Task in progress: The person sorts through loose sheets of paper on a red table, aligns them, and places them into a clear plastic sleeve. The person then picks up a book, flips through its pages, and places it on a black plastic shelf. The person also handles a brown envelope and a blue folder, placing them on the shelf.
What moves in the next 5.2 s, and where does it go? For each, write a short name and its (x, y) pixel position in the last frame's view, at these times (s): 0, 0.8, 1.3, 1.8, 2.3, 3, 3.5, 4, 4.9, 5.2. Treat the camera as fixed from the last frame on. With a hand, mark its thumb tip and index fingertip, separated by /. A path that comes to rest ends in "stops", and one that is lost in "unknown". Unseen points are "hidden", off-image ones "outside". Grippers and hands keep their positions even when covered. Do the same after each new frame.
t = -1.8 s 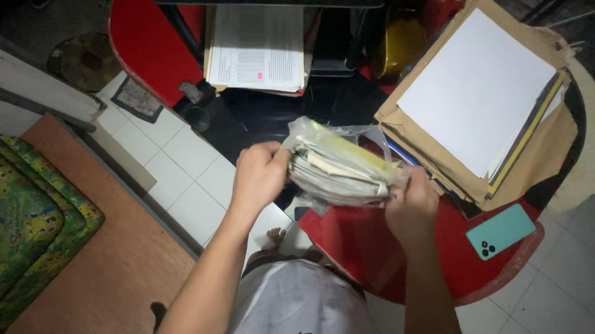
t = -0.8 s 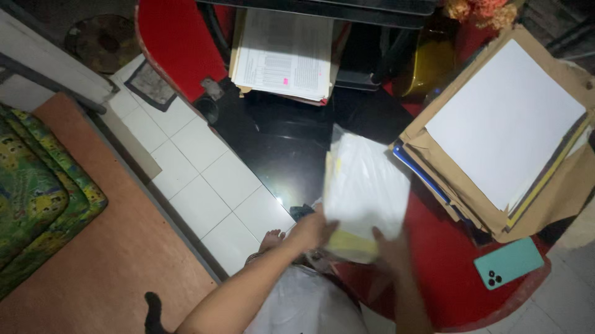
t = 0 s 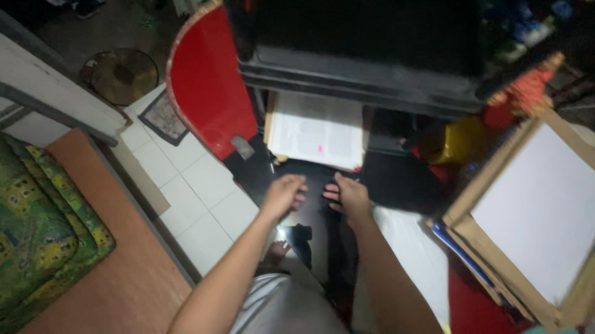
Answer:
printed sheets with pink mark: (318, 128) (325, 158) (336, 187) (380, 236) (390, 238) (405, 241) (482, 268) (513, 251) (571, 222) (571, 222)
cream folder of papers: hidden (282, 154) (287, 176) (340, 227) (351, 232) (361, 237) (374, 242) (378, 241) (384, 247) (358, 256)
left hand: (302, 179)/(304, 181) (294, 172)/(297, 168) (291, 216)/(298, 187) (344, 238)/(349, 247) (351, 234)/(362, 248) (357, 236)/(363, 248) (344, 235)/(347, 218) (342, 231)/(344, 216) (346, 241)/(343, 219) (315, 236)/(321, 214)
right hand: (338, 177)/(335, 179) (339, 216)/(339, 214) (359, 251)/(373, 242) (374, 266)/(397, 257) (356, 256)/(380, 242) (378, 256)/(386, 241) (531, 299)/(532, 290) unknown

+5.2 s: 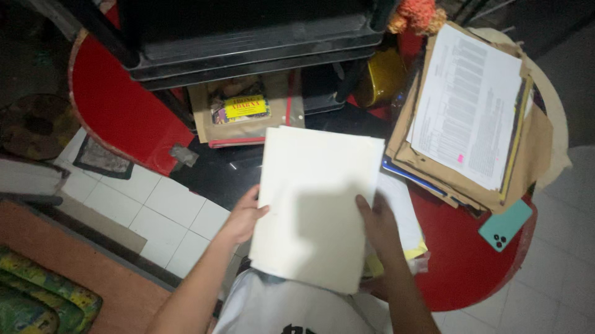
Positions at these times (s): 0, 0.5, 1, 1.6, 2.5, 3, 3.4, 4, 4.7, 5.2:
cream folder of papers: (316, 209) (317, 197) (302, 200) (300, 200) (293, 198) (302, 203) (294, 201) (300, 202) (293, 204) (311, 203)
left hand: (271, 206)/(272, 185) (296, 184)/(297, 161) (319, 201)/(311, 181) (302, 199)/(303, 178) (254, 192)/(255, 160) (304, 192)/(292, 179) (278, 187)/(278, 155) (271, 190)/(274, 167) (292, 181)/(299, 194) (287, 173)/(300, 182)
right hand: (361, 199)/(375, 195) (348, 177)/(330, 182) (333, 179)/(319, 180) (323, 191)/(318, 188) (354, 189)/(348, 185) (333, 186)/(326, 182) (341, 183)/(331, 178) (358, 180)/(353, 181) (294, 197)/(306, 176) (341, 186)/(333, 183)

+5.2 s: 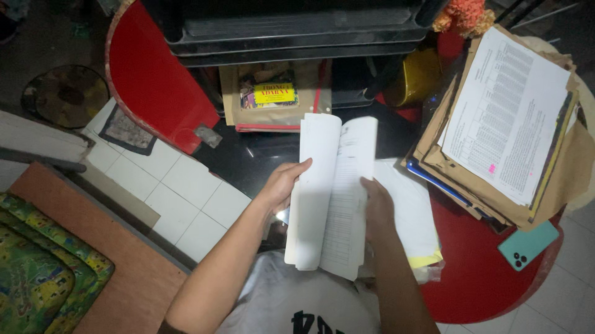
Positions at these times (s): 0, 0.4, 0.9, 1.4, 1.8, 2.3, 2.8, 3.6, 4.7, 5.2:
clear plastic sleeve of papers: (407, 218) (407, 218) (407, 218) (407, 218) (407, 218) (407, 218) (407, 218) (407, 218) (382, 217) (358, 201)
cream folder of papers: (330, 195) (337, 197) (337, 196) (332, 194) (392, 188) (525, 136) (494, 119) stops
Ibong Adarna book: (268, 88) (268, 88) (268, 88) (268, 88) (268, 88) (268, 88) (268, 88) (270, 88) (477, 297) (446, 263)
left hand: (310, 161)/(321, 173) (319, 161)/(332, 174) (334, 169)/(341, 182) (346, 178)/(342, 149) (348, 185)/(347, 171) (482, 109)/(478, 78) (428, 112)/(425, 92) (263, 89)/(248, 87) (399, 259)/(437, 241) (353, 238)/(373, 212)
right hand: (363, 180)/(354, 177) (374, 182)/(361, 181) (352, 186)/(350, 180) (345, 196)/(356, 173) (450, 204)/(446, 192) (555, 196)/(570, 178) (529, 181)/(563, 173) (408, 206)/(414, 198) (485, 309)/(489, 305) (442, 275)/(471, 281)

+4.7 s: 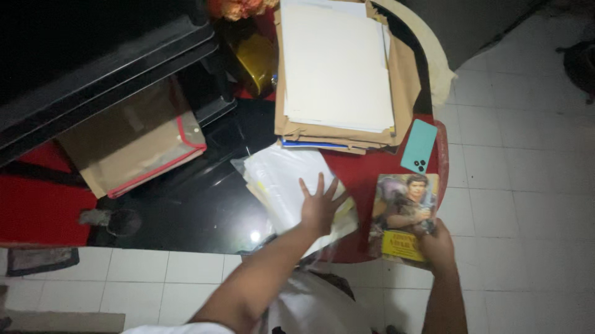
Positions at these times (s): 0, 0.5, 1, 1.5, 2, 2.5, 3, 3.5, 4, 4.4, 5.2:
clear plastic sleeve of papers: (296, 197) (253, 201) (191, 193) stops
Ibong Adarna book: (404, 219) (372, 205) (363, 204) (348, 209) stops
red-trimmed clear plastic envelope: (139, 139) (139, 139) (130, 141) (153, 158) (231, 193) (228, 198) (230, 272) (237, 193) (189, 127) (289, 70) (311, 67)
brown envelope: (82, 169) (82, 169) (82, 169) (82, 169) (82, 169) (116, 150) (223, 199) (240, 196) (202, 214) (284, 88) (311, 67)
left hand: (328, 225)/(349, 192) (276, 231)/(280, 199) (137, 168)/(92, 180) (126, 202)/(105, 190) (140, 209)/(137, 204) (106, 181)/(106, 177) (199, 253)/(200, 239) (211, 218)/(196, 207) (138, 238)/(113, 220) (213, 117)/(186, 90) (161, 128)/(142, 146)
right hand: (416, 225)/(419, 220) (376, 215)/(401, 207) (343, 211)/(348, 200) (284, 194)/(288, 178) (266, 196)/(278, 165) (272, 193)/(283, 170) (254, 200)/(257, 181) (272, 198)/(282, 172) (266, 213)/(288, 167) (339, 149)/(366, 118) (396, 133)/(411, 124)

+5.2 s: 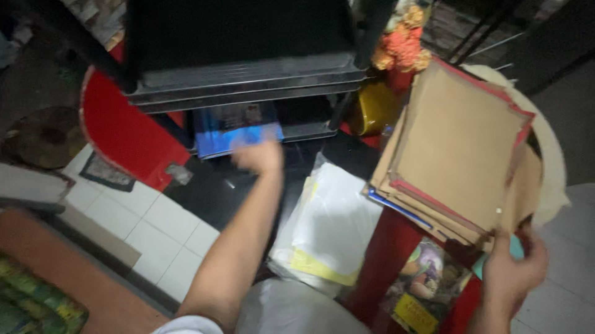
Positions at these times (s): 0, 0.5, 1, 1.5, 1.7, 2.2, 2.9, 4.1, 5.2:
blue photo album: (237, 125) (239, 121) (275, 196) (260, 191) (253, 191) (254, 194) (250, 198) (239, 202) (270, 192)
left hand: (278, 129)/(254, 136) (229, 146)/(221, 141) (244, 240)/(245, 222) (277, 193)/(265, 172) (269, 187)/(262, 169) (272, 188)/(256, 165) (269, 201)/(247, 151) (237, 198)/(229, 177) (238, 206)/(239, 199)
right hand: (499, 232)/(520, 231) (417, 228)/(425, 220) (307, 213)/(314, 198) (270, 213)/(284, 198) (263, 212)/(276, 194) (270, 206)/(268, 194) (274, 210)/(269, 208) (280, 199)/(277, 189) (314, 210)/(312, 197)

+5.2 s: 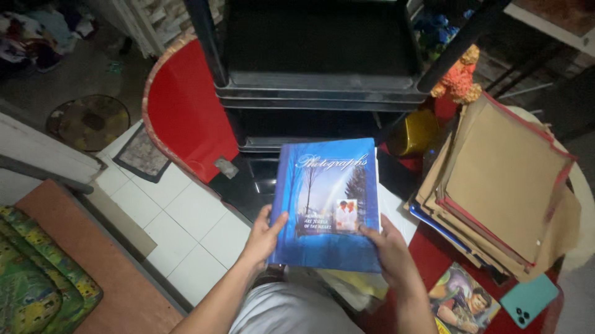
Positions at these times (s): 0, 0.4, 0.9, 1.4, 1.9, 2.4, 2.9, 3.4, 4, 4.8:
brown envelope: (507, 181) (507, 181) (507, 181) (507, 181) (507, 181) (507, 181) (507, 181) (507, 181) (508, 181) (327, 103)
blue photo album: (327, 204) (302, 157) (317, 204) (347, 99) outside outside outside outside stops
left hand: (285, 213)/(283, 207) (269, 152)/(262, 150) (269, 220)/(262, 209) (255, 109)/(245, 50) outside outside outside (454, 89)/(469, 55) (463, 189)/(453, 165) (272, 162)/(268, 148)
right hand: (363, 228)/(360, 215) (340, 179)/(337, 173) (377, 227)/(375, 221) (435, 144)/(421, 127) outside outside outside (581, 124)/(574, 114) (530, 229)/(540, 226) (384, 157)/(385, 135)

